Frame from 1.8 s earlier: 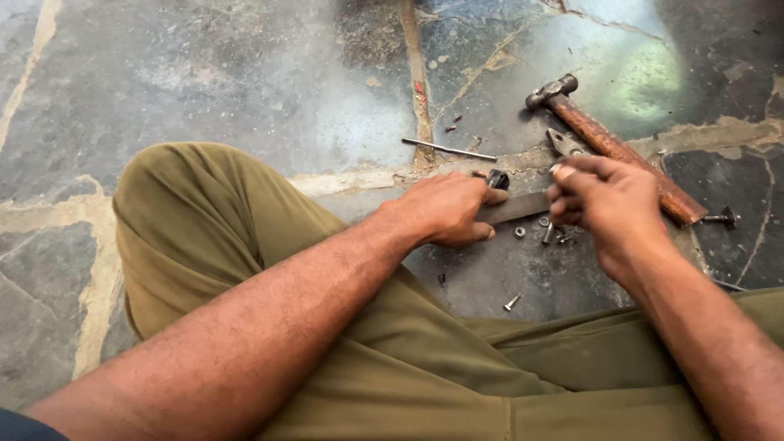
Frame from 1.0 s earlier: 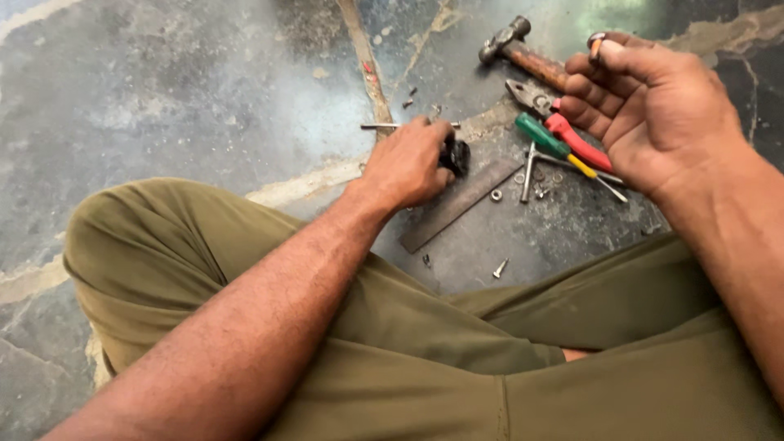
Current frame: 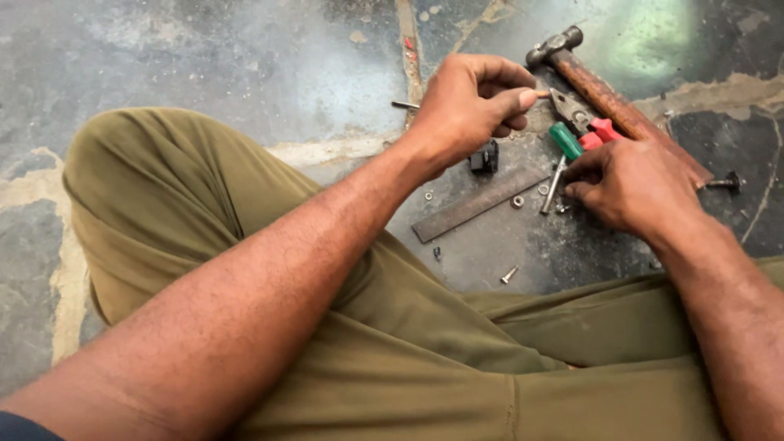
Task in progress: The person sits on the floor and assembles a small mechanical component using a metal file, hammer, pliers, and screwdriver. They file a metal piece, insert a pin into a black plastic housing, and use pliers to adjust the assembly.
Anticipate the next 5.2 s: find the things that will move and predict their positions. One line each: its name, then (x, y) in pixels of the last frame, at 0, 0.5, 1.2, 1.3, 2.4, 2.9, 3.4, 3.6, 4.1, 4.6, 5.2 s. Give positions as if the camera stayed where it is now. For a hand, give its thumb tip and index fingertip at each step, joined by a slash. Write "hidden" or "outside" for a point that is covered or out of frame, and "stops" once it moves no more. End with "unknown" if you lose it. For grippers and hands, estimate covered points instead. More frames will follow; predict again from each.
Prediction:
short copper bolt: (541, 94) (548, 93) (555, 103) (559, 102) (561, 104) (564, 101) (564, 102) (563, 101) (561, 94) (560, 97) (564, 105)
left hand: (533, 95)/(532, 86) (537, 93)/(537, 87) (540, 101)/(542, 97) (542, 102)/(543, 99) (546, 96)/(553, 93) (547, 95)/(551, 93) (547, 94)/(551, 92) (547, 93)/(551, 92) (548, 89)/(550, 86) (546, 94)/(552, 80) (545, 97)/(551, 96)
right hand: (570, 197)/(570, 176) (576, 181)/(580, 166) (607, 102)/(606, 99) (601, 101)/(603, 94) (570, 111)/(579, 87) (567, 109)/(585, 77) (570, 106)/(594, 60) (568, 106)/(594, 56) (573, 99)/(582, 83) (571, 105)/(582, 83) (566, 113)/(574, 88)

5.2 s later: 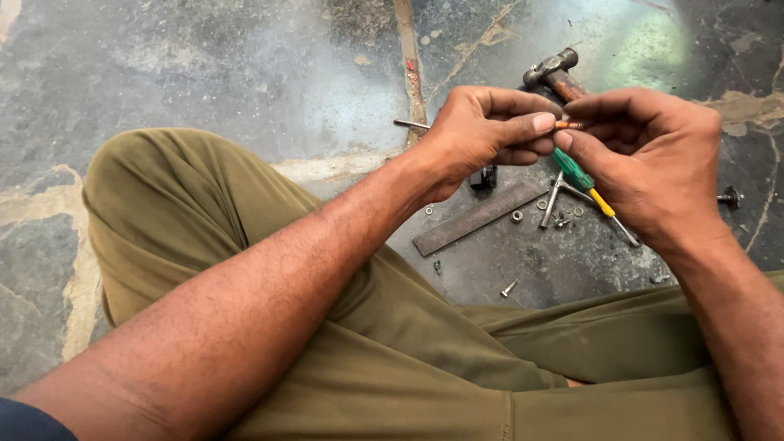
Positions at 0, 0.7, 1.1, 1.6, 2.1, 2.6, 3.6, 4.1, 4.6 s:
left hand: (546, 116)/(553, 114) (543, 119)/(549, 117) (543, 130)/(547, 118) (541, 128)/(544, 121) (542, 128)/(544, 126) (544, 132)/(546, 115) (535, 108)/(558, 103) (544, 119)/(554, 103) (544, 121)/(550, 100)
right hand: (567, 132)/(574, 108) (561, 138)/(569, 112) (560, 134)/(566, 119) (559, 137)/(564, 118) (560, 142)/(561, 128) (560, 139)/(567, 117) (574, 121)/(582, 101) (571, 120)/(574, 104) (565, 125)/(566, 117)

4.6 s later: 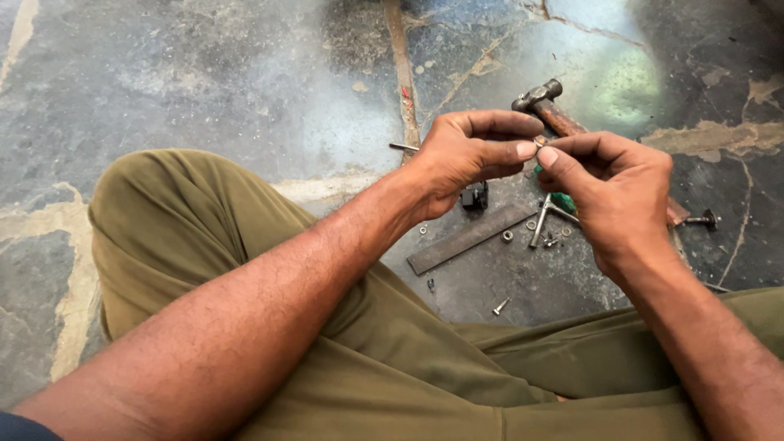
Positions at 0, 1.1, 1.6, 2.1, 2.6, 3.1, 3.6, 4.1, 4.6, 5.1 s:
black plastic housing: (474, 196) (474, 196) (474, 196) (496, 170) (516, 141) (510, 134) (520, 137) stops
short copper bolt: (540, 142) (549, 145) (636, 109) (636, 106) (632, 104) (567, 132) (569, 141) stops
left hand: (528, 148)/(534, 129) (531, 144)/(542, 115) (483, 174)/(475, 134) (499, 197)/(497, 152) (528, 161)/(529, 121) (555, 134)/(556, 125) (556, 137)/(553, 133) (554, 135)/(548, 130) stops
right hand: (548, 152)/(549, 145) (550, 155)/(556, 136) (660, 124)/(646, 115) (664, 116)/(653, 96) (645, 115)/(632, 103) (585, 139)/(581, 122) (566, 148)/(568, 130) (563, 146)/(567, 130) (564, 149)/(572, 132) (562, 145)/(565, 137)

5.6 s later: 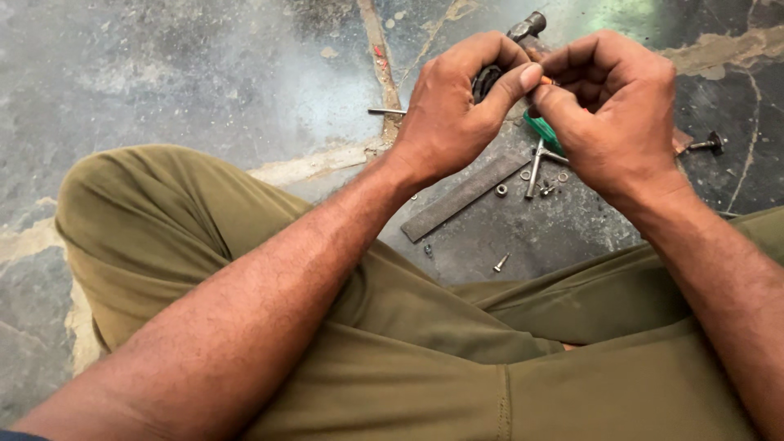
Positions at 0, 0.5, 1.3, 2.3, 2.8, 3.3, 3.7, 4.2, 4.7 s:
black plastic housing: (486, 82) (483, 80) (489, 71) (499, 79) (506, 78) (508, 81) (502, 73) (504, 58) (504, 90)
short copper bolt: (546, 81) (541, 76) (549, 48) (526, 74) (514, 87) hidden hidden hidden hidden
long copper bolt: hidden hidden hidden (505, 68) (509, 65) (509, 68) (499, 60) (537, 53) (524, 50)
left hand: (535, 70)/(522, 71) (533, 63)/(524, 66) (515, 94)/(506, 51) (529, 110)/(527, 46) (537, 117)/(528, 32) (530, 116)/(528, 42) (522, 106)/(521, 29) (544, 77)/(504, 56) (499, 46)/(514, 80)
right hand: (536, 78)/(546, 70) (549, 79)/(555, 64) (565, 50)/(567, 40) (523, 88)/(525, 71) (538, 88)/(530, 67) (529, 104)/(527, 77) (524, 111)/(526, 74) (555, 98)/(555, 63) (515, 100)/(535, 79)

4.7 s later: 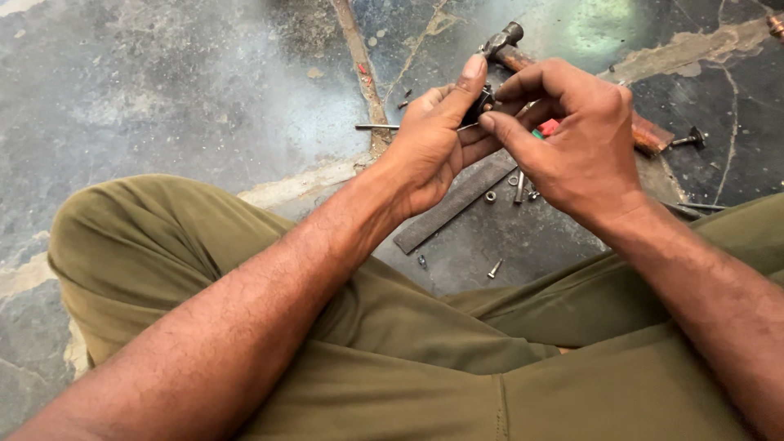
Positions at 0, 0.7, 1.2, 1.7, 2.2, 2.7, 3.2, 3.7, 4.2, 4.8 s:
black plastic housing: (479, 104) (484, 75) (492, 88) (503, 103) (435, 63) (414, 71) (409, 84) (467, 72) (467, 70) (421, 75)
short copper bolt: hidden (505, 84) hidden hidden hidden (421, 52) (416, 69) hidden hidden hidden
long copper bolt: (491, 67) (471, 65) hidden hidden hidden (434, 73) (425, 88) hidden hidden (446, 80)
left hand: (471, 62)/(491, 92) (508, 105)/(470, 31) (504, 106)/(492, 29) (506, 121)/(510, 33) (471, 61)/(443, 62) (388, 37)/(414, 61) (390, 46)/(413, 70) (512, 83)/(473, 62) (509, 74)/(477, 54) (413, 38)/(421, 60)
right hand: (492, 113)/(509, 92) (522, 101)/(508, 85) (514, 101)/(503, 94) (516, 109)/(515, 116) (552, 97)/(554, 96) (488, 215)/(489, 203) (547, 143)/(550, 128) (514, 195)/(519, 171) (511, 192)/(516, 175) (512, 178)/(513, 166)

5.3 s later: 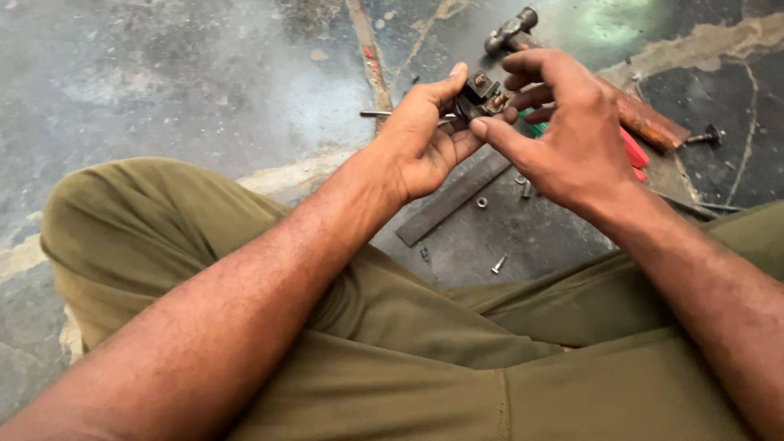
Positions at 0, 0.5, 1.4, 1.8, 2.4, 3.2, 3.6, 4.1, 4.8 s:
black plastic housing: (478, 98) (486, 114) (550, 91) (507, 119) (415, 41) (392, 35) (401, 32) (440, 45) (488, 93)
short copper bolt: (481, 81) (473, 74) (460, 64) (460, 64) (460, 64) (460, 64) (490, 67) (542, 72) hidden
long copper bolt: (499, 100) hidden hidden (430, 221) stops
left hand: (456, 67)/(477, 87) (471, 83)/(493, 113) (461, 167)/(464, 150) (522, 155)/(502, 100) (455, 65)/(423, 41) (426, 44)/(380, 24) (436, 47)/(387, 13) (470, 68)/(432, 21) (512, 116)/(496, 68)
right hand: (483, 128)/(511, 65) (493, 126)/(508, 92) (583, 75)/(552, 90) (537, 104)/(518, 118) (529, 125)/(532, 114) (444, 198)/(439, 185) (473, 75)/(461, 58) (539, 74)/(539, 64) (509, 94)/(517, 72)

